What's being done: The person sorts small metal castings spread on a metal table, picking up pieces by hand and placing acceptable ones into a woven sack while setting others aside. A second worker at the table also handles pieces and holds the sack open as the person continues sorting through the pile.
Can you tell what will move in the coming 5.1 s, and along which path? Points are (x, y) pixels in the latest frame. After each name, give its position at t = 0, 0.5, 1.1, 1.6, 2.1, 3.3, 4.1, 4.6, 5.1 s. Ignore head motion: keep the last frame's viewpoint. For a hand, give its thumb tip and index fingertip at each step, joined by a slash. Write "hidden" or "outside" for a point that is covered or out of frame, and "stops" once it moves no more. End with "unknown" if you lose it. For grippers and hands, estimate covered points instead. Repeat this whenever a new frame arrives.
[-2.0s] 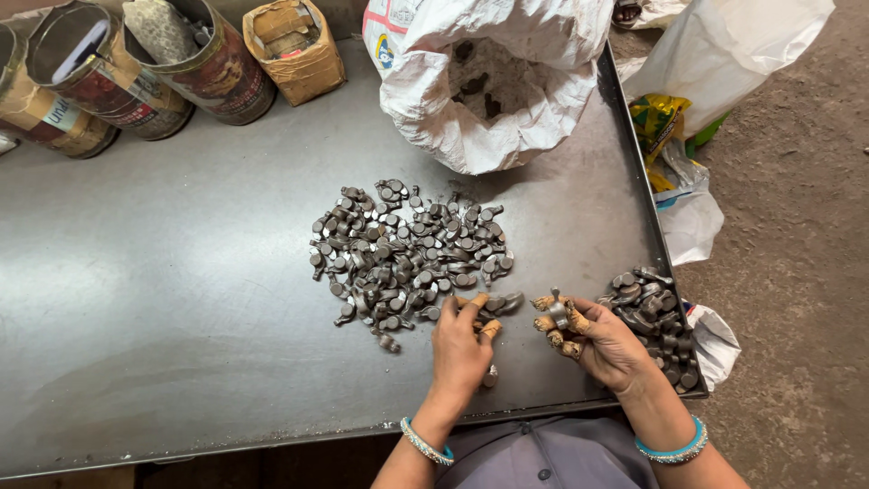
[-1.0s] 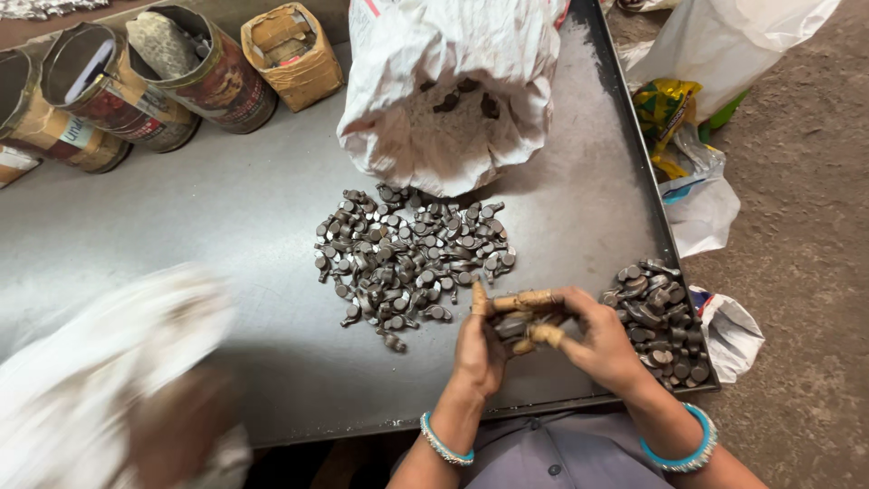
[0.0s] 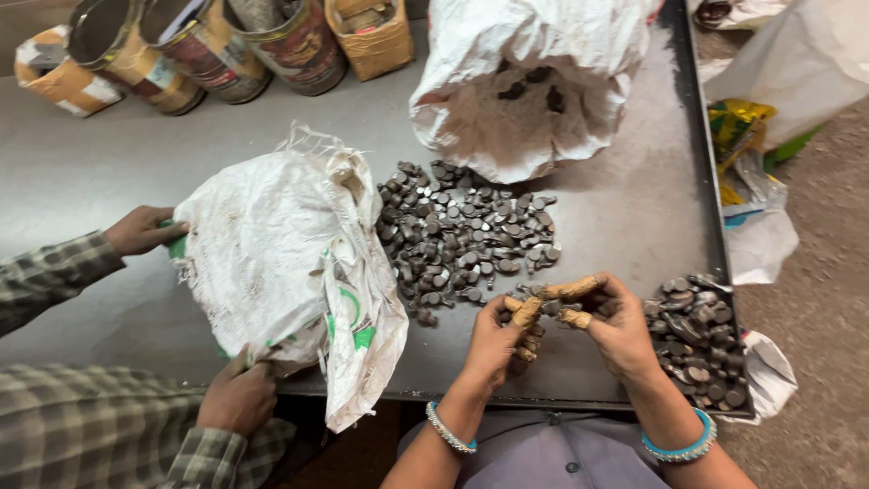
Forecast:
handful of grey metal castings: (523, 340) (527, 338) (509, 344) (501, 339) (473, 334) (508, 364) (500, 332) (504, 335) (480, 320)
small grey metal casting: hidden hidden hidden hidden hidden hidden (595, 325) (643, 341) hidden
left hand: (533, 312)/(530, 311) (529, 311)/(539, 306) (499, 293)/(528, 314) (506, 318)/(512, 305) (491, 314)/(492, 292) (514, 372)/(505, 350) (522, 318)/(520, 312) (514, 327)/(517, 312) (489, 306)/(492, 294)
right hand: (569, 315)/(573, 292) (561, 315)/(553, 299) (531, 334)/(535, 308) (542, 316)/(542, 296) (530, 292)/(517, 239) (568, 368)/(570, 338) (608, 329)/(586, 320) (654, 339)/(644, 325) outside

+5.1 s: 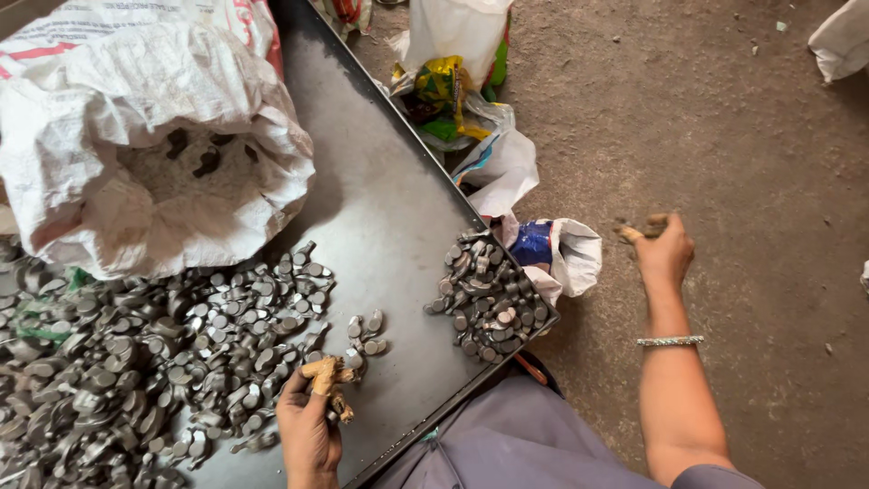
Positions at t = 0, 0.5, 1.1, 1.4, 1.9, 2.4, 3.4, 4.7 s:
handful of grey metal castings: (326, 394) (334, 396) (341, 396) (351, 398) (335, 419) (349, 407) (349, 408) (347, 414)
small grey metal casting: hidden hidden hidden hidden (375, 343) (405, 326) hidden hidden
left hand: (325, 376)/(323, 361) (331, 367)/(336, 360) (335, 367)/(341, 361) (341, 364)/(358, 359) (303, 382)/(342, 381) (310, 373)/(364, 367) (304, 377)/(360, 362) (322, 386)/(337, 358)
right hand: (621, 224)/(652, 216) (428, 295)/(420, 267) (412, 314)/(402, 298) (415, 309)/(399, 309) (388, 350)/(372, 330) (417, 320)/(400, 322) (403, 312)/(385, 299) (390, 311)/(378, 305)

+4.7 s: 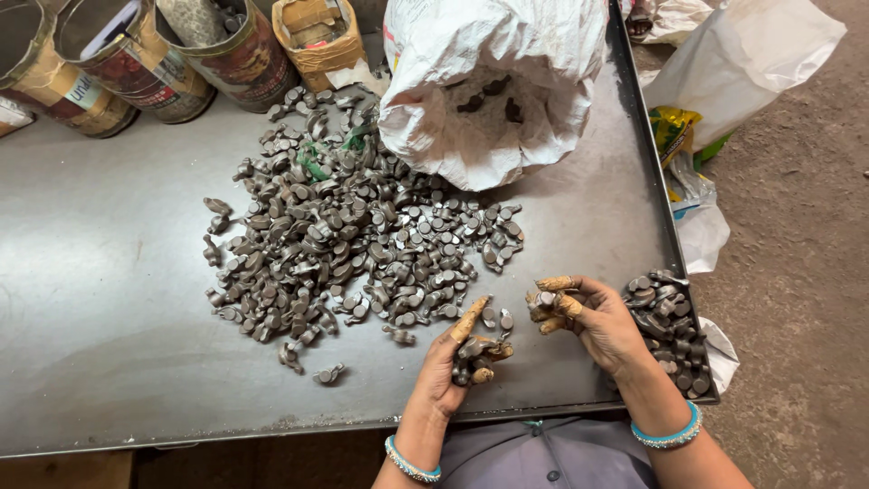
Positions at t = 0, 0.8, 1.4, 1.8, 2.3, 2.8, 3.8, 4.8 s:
handful of grey metal castings: (468, 360) (452, 360) (455, 354) (470, 323) hidden hidden hidden hidden
small grey metal casting: hidden hidden hidden hidden hidden (505, 311) (514, 329) hidden
left hand: (464, 325)/(480, 311) (433, 328)/(461, 320) (436, 324)/(462, 318) (452, 282)/(478, 278) (470, 198)/(468, 176) (462, 334)/(444, 309) (494, 333)/(489, 328) (414, 337)/(375, 295)
right hand: (562, 298)/(548, 288) (522, 349)/(502, 329) (550, 323)/(538, 315) (555, 284)/(536, 286) (495, 286)/(486, 257) (516, 308)/(513, 296) (531, 325)/(518, 315) (457, 294)/(433, 273)

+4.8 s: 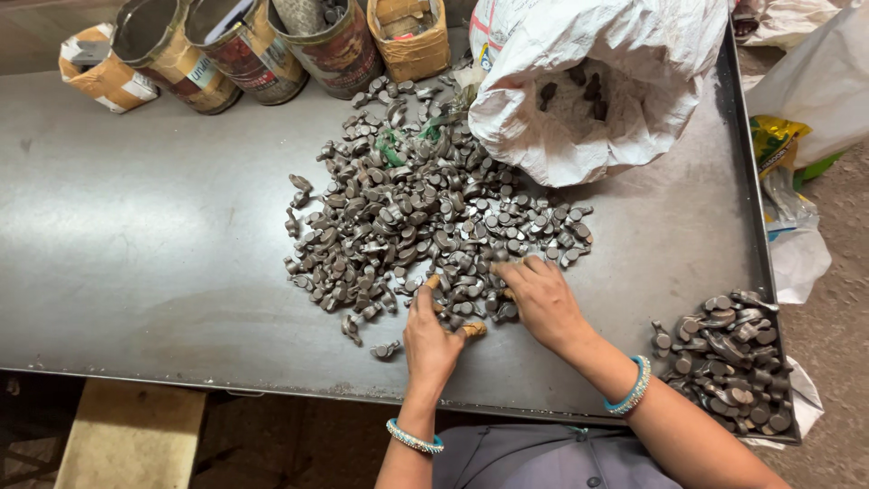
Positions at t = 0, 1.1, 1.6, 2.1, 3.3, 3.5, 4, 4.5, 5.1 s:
handful of grey metal castings: hidden hidden (519, 345) (545, 345) (529, 336) (527, 339) (545, 352) (498, 362) (542, 357)
small grey metal casting: hidden hidden hidden hidden (604, 336) (614, 328) (574, 341) hidden hidden
small grey metal casting: hidden hidden hidden hidden hidden hidden hidden (587, 326) (631, 320)
left hand: (469, 326)/(435, 281) (518, 334)/(512, 314) (532, 331)/(536, 320) (535, 317)/(552, 322) (514, 310)/(528, 311) (507, 301)/(534, 316) (536, 314)/(559, 325) (512, 354)/(518, 335) (565, 349)/(569, 327)
right hand: (516, 289)/(494, 266) (569, 360)/(578, 332) (606, 339)/(603, 331) (603, 337)/(602, 312) (622, 334)/(609, 316) (633, 329)/(608, 311) (601, 333)/(586, 318) (602, 338)/(586, 306) (643, 314)/(618, 304)

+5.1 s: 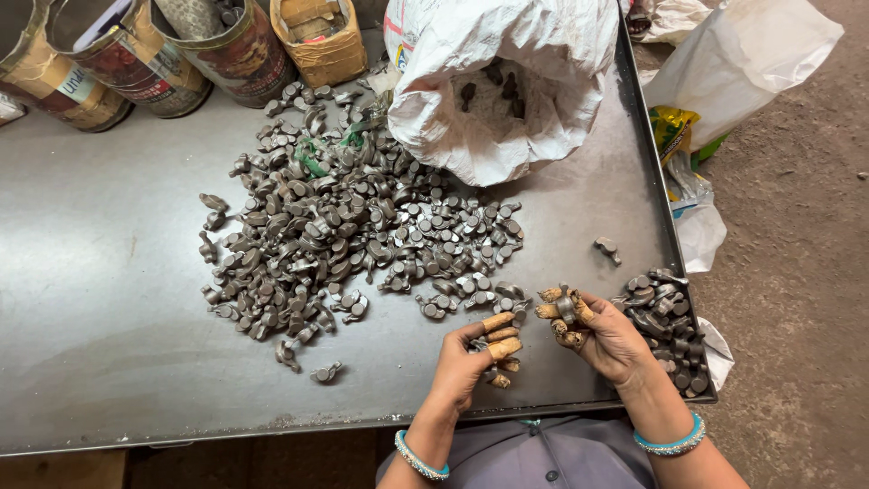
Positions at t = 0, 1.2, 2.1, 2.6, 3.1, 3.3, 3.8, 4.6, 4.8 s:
handful of grey metal castings: (487, 356) (475, 353) (477, 357) (498, 359) (485, 357) (476, 355) (476, 354) (488, 96) hidden
left hand: (509, 344)/(510, 322) (465, 318)/(487, 318) (475, 323)/(488, 322) (498, 322)/(512, 320) (476, 321)/(494, 329) (466, 321)/(484, 328) (464, 315)/(492, 329) (444, 97)/(484, 87) (502, 125)/(493, 115)
right hand: (576, 301)/(553, 294) (527, 305)/(516, 298) (535, 298)/(531, 282) (539, 306)/(528, 297) (516, 305)/(510, 279) (507, 297)/(502, 272) (547, 306)/(541, 282) (514, 327)/(525, 293) (507, 330)/(515, 300)

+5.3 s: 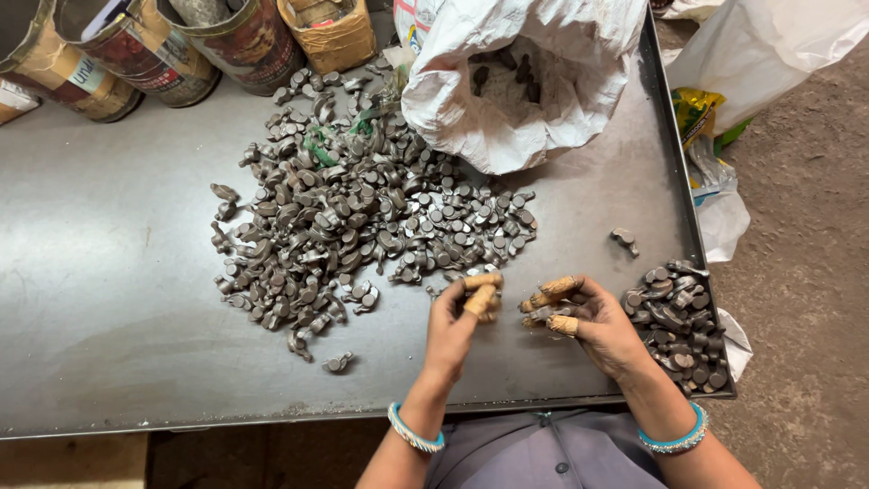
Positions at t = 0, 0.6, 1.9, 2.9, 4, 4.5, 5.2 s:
small grey metal casting: hidden hidden (555, 302) (636, 220) stops
left hand: (485, 292)/(495, 280) (446, 304)/(432, 286) (487, 309)/(478, 291) (484, 307)/(484, 294) (471, 302)/(483, 302) (471, 304)/(476, 305) (464, 293)/(487, 307)
right hand: (556, 320)/(552, 291) (498, 293)/(464, 272) (567, 299)/(547, 291) (533, 293)/(534, 266) (523, 308)/(498, 287) (523, 301)/(513, 274) (518, 320)/(509, 294)

